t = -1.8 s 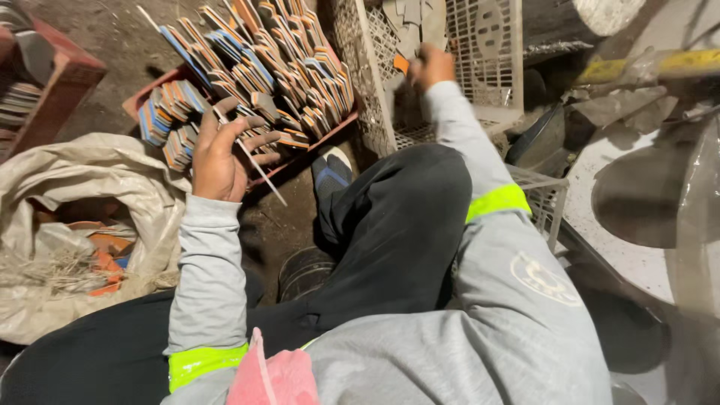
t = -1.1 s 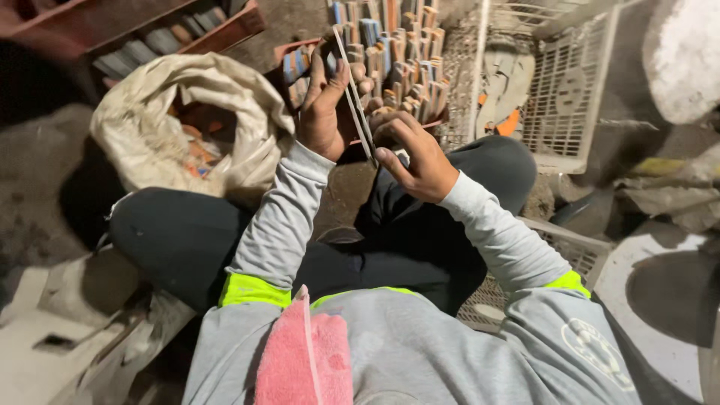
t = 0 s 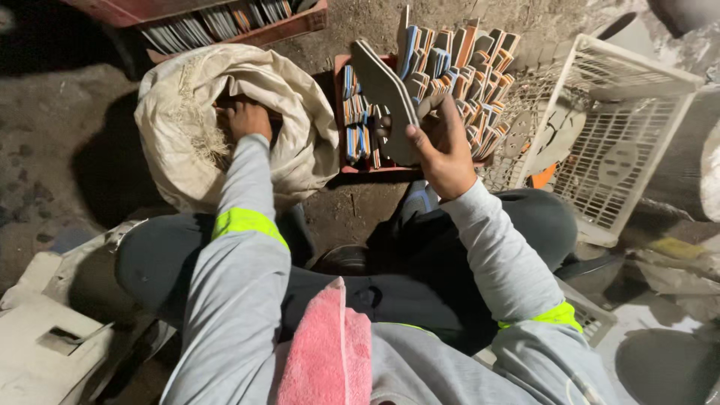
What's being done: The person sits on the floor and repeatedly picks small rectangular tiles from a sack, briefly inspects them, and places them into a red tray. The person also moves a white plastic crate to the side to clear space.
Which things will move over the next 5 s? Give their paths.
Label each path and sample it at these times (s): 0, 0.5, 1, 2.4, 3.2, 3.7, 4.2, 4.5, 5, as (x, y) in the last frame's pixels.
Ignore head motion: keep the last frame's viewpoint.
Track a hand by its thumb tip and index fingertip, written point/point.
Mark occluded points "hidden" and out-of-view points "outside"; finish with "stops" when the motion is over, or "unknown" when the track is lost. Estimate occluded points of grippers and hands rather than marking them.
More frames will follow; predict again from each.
curved gray tile bundle: (389, 99) (425, 133) (393, 147) (399, 173) (408, 190) (398, 167) (387, 160) (389, 154) (397, 141)
curved orange tile: hidden (280, 116) (355, 94) hidden hidden hidden hidden hidden hidden
left hand: (263, 103)/(262, 103) (302, 86)/(292, 79) (347, 98)/(345, 93) (400, 137)/(404, 92) (382, 159)/(383, 147) (384, 149)/(386, 135) (384, 150)/(393, 112) (388, 159)/(394, 128) (255, 107)/(255, 109)
right hand: (409, 128)/(423, 100) (428, 141)/(430, 121) (411, 155)/(417, 141) (407, 171)/(428, 122) (413, 198)/(422, 200) (391, 184)/(400, 181) (371, 175)/(385, 153) (366, 178)/(379, 148) (522, 153)/(525, 142)

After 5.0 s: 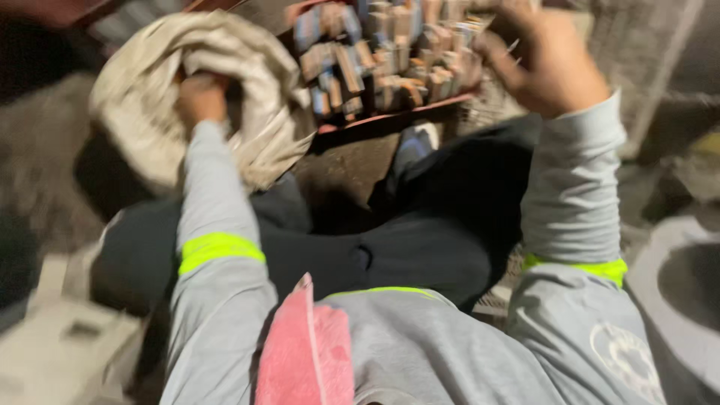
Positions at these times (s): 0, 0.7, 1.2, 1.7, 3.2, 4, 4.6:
curved gray tile bundle: hidden (562, 30) (560, 15) (579, 22) (403, 87) (331, 64) outside
left hand: (216, 75)/(218, 78) (227, 89)/(212, 87) (243, 107)/(235, 105) (275, 136)/(261, 130) (357, 80)/(368, 67) (306, 53)/(301, 21) (237, 93)/(222, 77)
right hand: (488, 48)/(491, 35) (571, 20)/(609, 10) (537, 13)/outside outside (475, 30)/(479, 24) (342, 88)/(342, 53) outside

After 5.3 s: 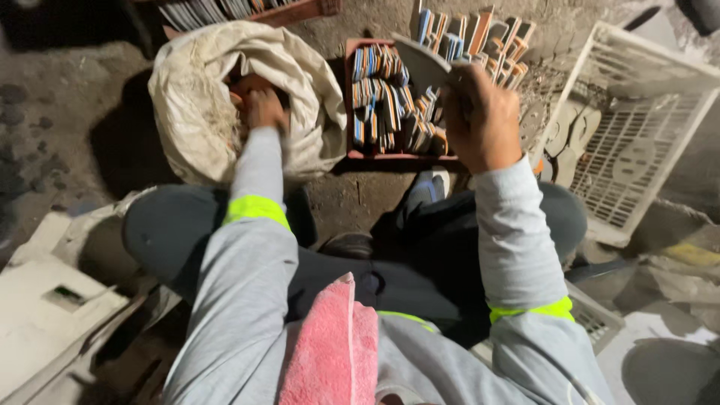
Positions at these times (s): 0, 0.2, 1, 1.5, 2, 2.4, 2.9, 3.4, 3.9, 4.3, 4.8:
curved gray tile bundle: (428, 65) (441, 73) (422, 82) (389, 80) (359, 111) (352, 117) (354, 129) (347, 134) (384, 127) (423, 155) (411, 158)
curved orange tile: hidden (266, 95) (378, 134) (365, 120) hidden hidden hidden hidden hidden hidden hidden
left hand: (285, 95)/(275, 84) (275, 73)/(257, 56) (398, 146)/(392, 122) (391, 134)/(371, 102) (349, 92)/(342, 67) (322, 92)/(338, 66) (315, 89)/(337, 74) (307, 82)/(328, 70) (357, 103)/(360, 80) (393, 137)/(391, 139) (403, 144)/(404, 120)
right hand: (451, 88)/(454, 77) (472, 76)/(476, 93) (430, 109)/(433, 99) (422, 99)/(427, 73) (376, 145)/(378, 116) (364, 158)/(359, 114) (377, 185)/(364, 135) (363, 200)/(348, 148) (385, 157)/(379, 114) (433, 175)/(453, 135) (421, 173)/(433, 168)

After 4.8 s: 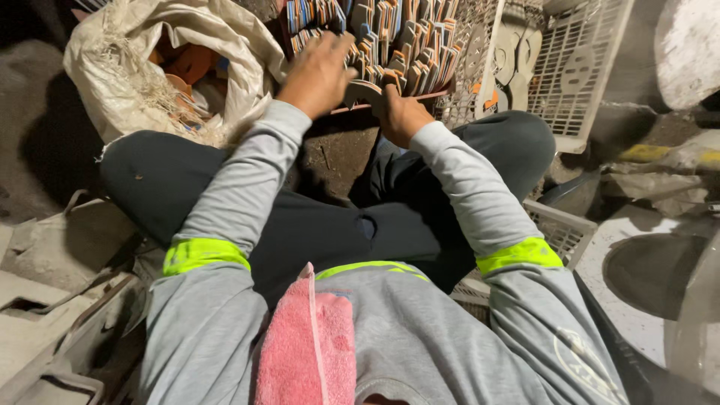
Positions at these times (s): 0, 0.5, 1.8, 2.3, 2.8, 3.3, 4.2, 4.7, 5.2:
curved gray tile bundle: (367, 93) (368, 79) (345, 75) (343, 74) hidden hidden hidden hidden hidden
curved gray tile bundle: hidden hidden hidden hidden (533, 63) (532, 48) (535, 36) outside outside
left hand: (354, 76)/(350, 50) (334, 92)/(339, 75) (339, 117)/(343, 85) (316, 68)/(314, 54) (320, 135)/(310, 135) (342, 140)/(331, 137) (332, 140)/(322, 127) (402, 62)/(417, 62) (354, 74)/(361, 64)
right hand: (379, 108)/(391, 102) (379, 104)/(389, 85) (331, 102)/(344, 75) (384, 60)/(377, 43) (571, 15)/(585, 24) (499, 53)/(524, 37) (520, 47)/(542, 42) (563, 12)/(566, 5) (440, 15)/outside

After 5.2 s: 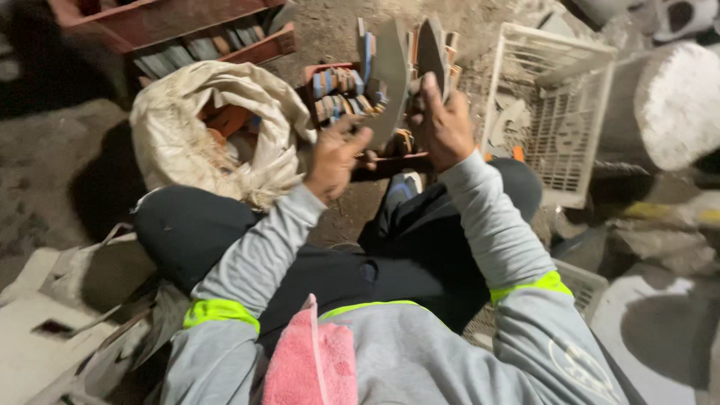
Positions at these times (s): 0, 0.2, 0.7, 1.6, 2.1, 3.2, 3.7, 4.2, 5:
curved gray tile bundle: (409, 73) (387, 83) (371, 86) (378, 93) (355, 130) (338, 96) (335, 100) (343, 101) (384, 158)
curved orange tile: (227, 120) (227, 120) (230, 115) (264, 129) (319, 165) hidden hidden hidden hidden
left hand: (369, 134)/(375, 126) (371, 145)/(371, 139) (251, 110)/(223, 98) (274, 113)/(277, 106) (311, 103)/(355, 133) (318, 77)/(324, 67) (304, 68)/(321, 67) (327, 77)/(336, 54) (365, 136)/(367, 124)
right hand: (441, 91)/(442, 74) (388, 105)/(384, 108) (394, 102)/(399, 103) (393, 104)/(401, 106) (363, 139)/(387, 123) (355, 118)/(344, 88) (363, 127)/(347, 95) (350, 138)/(349, 95) (409, 168)/(404, 160)

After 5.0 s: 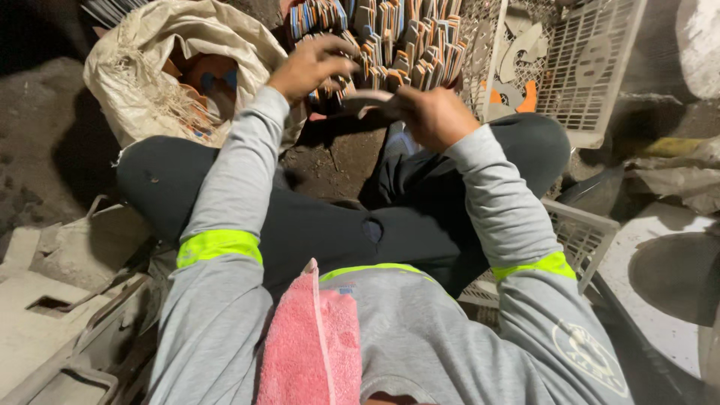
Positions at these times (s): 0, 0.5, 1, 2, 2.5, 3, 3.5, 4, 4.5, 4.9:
curved gray tile bundle: (374, 104) (372, 79) (359, 77) (345, 68) (341, 68) hidden hidden hidden hidden hidden
curved gray tile: hidden hidden hidden (526, 47) (526, 47) (526, 47) (516, 51) (524, 69) (514, 35) (538, 40)
left hand: (351, 79)/(354, 64) (355, 112)/(354, 109) (352, 100)/(355, 88) (349, 93)/(348, 85) (252, 33)/(254, 36) (226, 95)/(224, 96) (220, 93)/(218, 90) (218, 93)/(217, 89) (208, 90)/(206, 85) (282, 76)/(274, 66)
right hand: (403, 114)/(397, 104) (381, 92)/(388, 84) (357, 92)/(368, 86) (346, 95)/(358, 81) outside (549, 40)/(551, 43) (519, 52)/(537, 45) (519, 88)/(547, 61) (528, 39)/(548, 17) (545, 48)/(565, 35)

